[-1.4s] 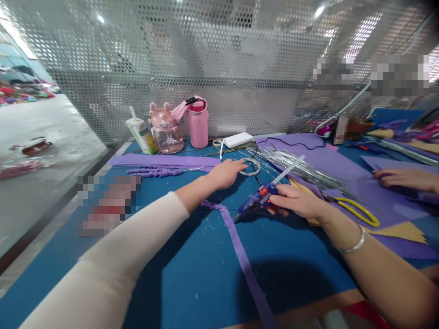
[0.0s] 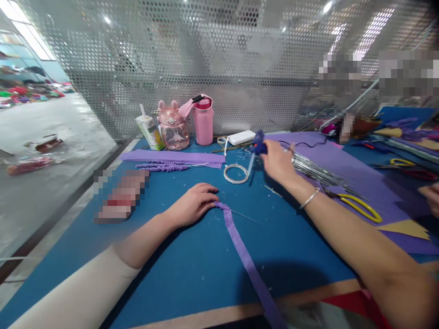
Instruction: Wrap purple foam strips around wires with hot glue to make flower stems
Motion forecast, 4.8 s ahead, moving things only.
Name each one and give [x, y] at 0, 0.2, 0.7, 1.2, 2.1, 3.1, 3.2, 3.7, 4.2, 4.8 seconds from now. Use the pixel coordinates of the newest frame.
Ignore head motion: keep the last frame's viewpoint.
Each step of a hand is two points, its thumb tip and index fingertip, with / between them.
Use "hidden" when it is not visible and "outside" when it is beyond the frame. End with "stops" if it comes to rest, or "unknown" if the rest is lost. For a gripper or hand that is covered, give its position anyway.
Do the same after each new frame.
blue hot glue gun: [259, 144] [275, 134] [236, 171] stops
left hand: [217, 203]/[221, 203] [218, 204]/[222, 204] [217, 206]/[222, 203] [220, 202]/[222, 200] [222, 203]/[225, 212] [223, 203]/[225, 202] [222, 205]/[225, 201] [223, 209]/[227, 202] [231, 208]/[229, 217] [228, 203]/[225, 209]
right hand: [266, 153]/[264, 142] [273, 147]/[273, 135] [246, 177]/[241, 161] [257, 172]/[246, 165] [257, 204]/[255, 200] [237, 208]/[229, 209] [236, 209]/[228, 209] [237, 197]/[232, 198] [237, 201]/[235, 205] [233, 208]/[231, 211]

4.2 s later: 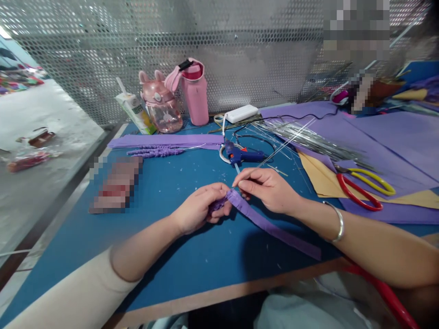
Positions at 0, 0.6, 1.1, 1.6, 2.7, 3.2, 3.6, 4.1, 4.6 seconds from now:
wire stem wrapped with purple foam strip: [233, 196] [232, 189] [232, 191] [229, 189] [234, 194] [235, 209] [235, 215] [224, 212] [220, 190]
left hand: [231, 192]/[230, 201] [228, 186]/[225, 192] [224, 194]/[227, 189] [222, 194]/[224, 185] [225, 182]/[230, 181] [231, 204]/[233, 211] [237, 211]/[230, 213] [213, 188]/[216, 186] [206, 175]/[205, 176]
right hand: [238, 183]/[235, 188] [233, 191]/[231, 194] [233, 194]/[230, 195] [238, 182]/[235, 182] [240, 180]/[240, 181] [243, 189]/[242, 190] [246, 195]/[245, 196] [249, 186]/[239, 181] [252, 157]/[241, 153]

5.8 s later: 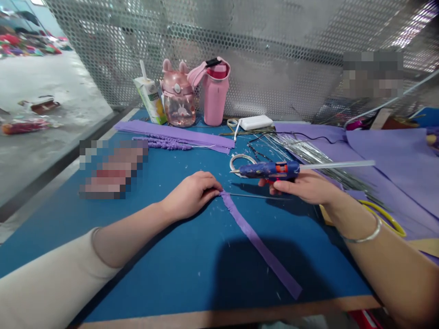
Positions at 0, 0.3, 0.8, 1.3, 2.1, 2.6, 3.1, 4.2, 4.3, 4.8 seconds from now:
blue hot glue gun: [272, 171] [266, 184] [259, 185] [256, 186] [259, 184] [258, 187] [272, 166] [254, 160] stops
wire stem wrapped with purple foam strip: [226, 196] [227, 198] [227, 200] [227, 197] [227, 194] [227, 194] [227, 194] [227, 176] [223, 176] [226, 168]
left hand: [221, 192]/[223, 193] [221, 192]/[223, 194] [220, 192]/[223, 194] [220, 192]/[223, 193] [219, 192]/[224, 193] [218, 192]/[223, 193] [194, 160]/[198, 158] [218, 166]/[224, 164] [214, 166]/[223, 164] [219, 151]/[225, 156]
right hand: [272, 184]/[261, 183] [269, 197]/[262, 194] [261, 195]/[257, 195] [260, 193]/[261, 197] [264, 193]/[258, 193] [264, 195]/[260, 198] [285, 178]/[268, 160] [250, 178]/[248, 180] [250, 179]/[245, 174] [249, 169]/[242, 179]

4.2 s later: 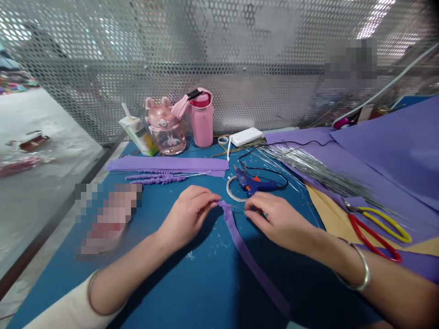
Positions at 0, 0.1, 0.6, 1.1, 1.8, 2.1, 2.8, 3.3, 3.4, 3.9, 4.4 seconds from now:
wire stem wrapped with purple foam strip: [226, 208] [222, 211] [223, 200] [223, 208] [233, 210] [236, 207] [242, 225] [225, 214] [224, 215] [228, 214] [228, 216]
left hand: [215, 205]/[221, 200] [211, 207]/[219, 203] [214, 191]/[221, 191] [216, 195]/[222, 198] [222, 201]/[225, 202] [225, 205]/[225, 206] [223, 202]/[237, 206] [213, 205]/[222, 215] [215, 208]/[219, 221] [225, 211]/[224, 218] [222, 218]/[226, 213]
right hand: [249, 211]/[247, 212] [249, 214]/[243, 207] [246, 203]/[241, 212] [239, 208]/[237, 207] [235, 212]/[233, 209] [232, 211]/[238, 195] [254, 215]/[233, 194] [241, 214]/[245, 216] [237, 213]/[240, 213] [231, 214]/[229, 221] [230, 216]/[226, 219]

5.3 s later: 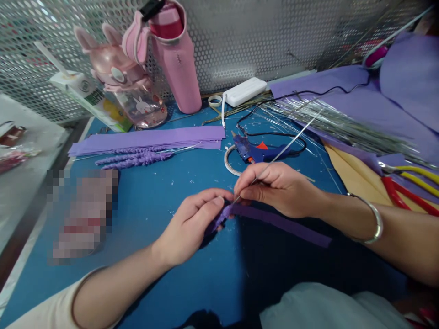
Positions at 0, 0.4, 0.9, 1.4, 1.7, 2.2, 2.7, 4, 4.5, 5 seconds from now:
blue hot glue gun: [257, 152] [257, 152] [257, 152] [257, 152] [257, 152] [257, 152] [257, 152] [257, 152] [253, 153] [266, 136]
wire stem wrapped with purple foam strip: [229, 210] [231, 220] [236, 203] [223, 193] [233, 202] [237, 206] [233, 204] [238, 210] stops
thin white tape roll: [238, 160] [238, 160] [238, 160] [238, 160] [238, 160] [238, 160] [238, 160] [238, 160] [241, 161] [247, 155]
left hand: [226, 197]/[234, 202] [231, 212]/[231, 221] [205, 177]/[208, 185] [201, 185]/[221, 191] [218, 194]/[220, 204] [224, 212]/[214, 215] [208, 207]/[213, 196] [243, 186]/[240, 183] [228, 159]/[218, 173] [241, 170]/[240, 172]
right hand: [238, 195]/[239, 197] [238, 205]/[237, 210] [246, 182]/[247, 186] [239, 193]/[234, 178] [237, 190]/[239, 201] [237, 203]/[239, 201] [248, 197]/[230, 173] [255, 183]/[232, 181] [272, 156]/[254, 150] [281, 143]/[263, 134]

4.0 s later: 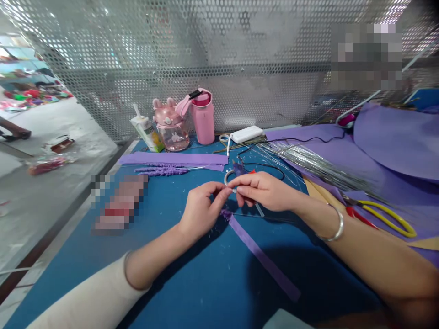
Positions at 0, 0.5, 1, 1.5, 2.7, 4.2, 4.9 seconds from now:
blue hot glue gun: [244, 171] [243, 174] [255, 165] [276, 168] [264, 210] [246, 174] [248, 178]
wire stem wrapped with purple foam strip: [230, 218] [230, 218] [230, 218] [230, 218] [231, 217] [228, 218] [223, 209]
left hand: [230, 190]/[230, 191] [225, 176]/[218, 186] [235, 187]/[235, 189] [213, 187]/[220, 186] [222, 214]/[229, 213] [218, 214]/[227, 212] [213, 208]/[219, 203]
right hand: [238, 189]/[224, 188] [254, 177]/[244, 172] [264, 171]/[252, 163] [278, 175]/[276, 183] [267, 217]/[267, 216] [257, 180]/[246, 168] [246, 207]/[239, 200]

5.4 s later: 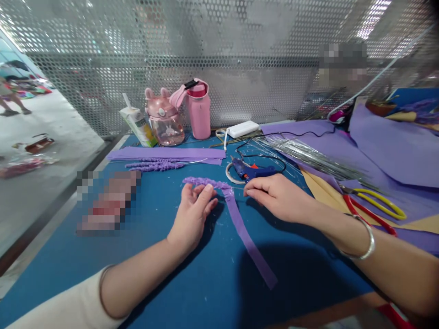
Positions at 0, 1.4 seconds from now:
wire stem wrapped with purple foam strip: [227, 190] [230, 201]
left hand: [206, 186]/[201, 184] [223, 193]/[224, 199]
right hand: [249, 190]/[244, 199] [236, 199]/[237, 200]

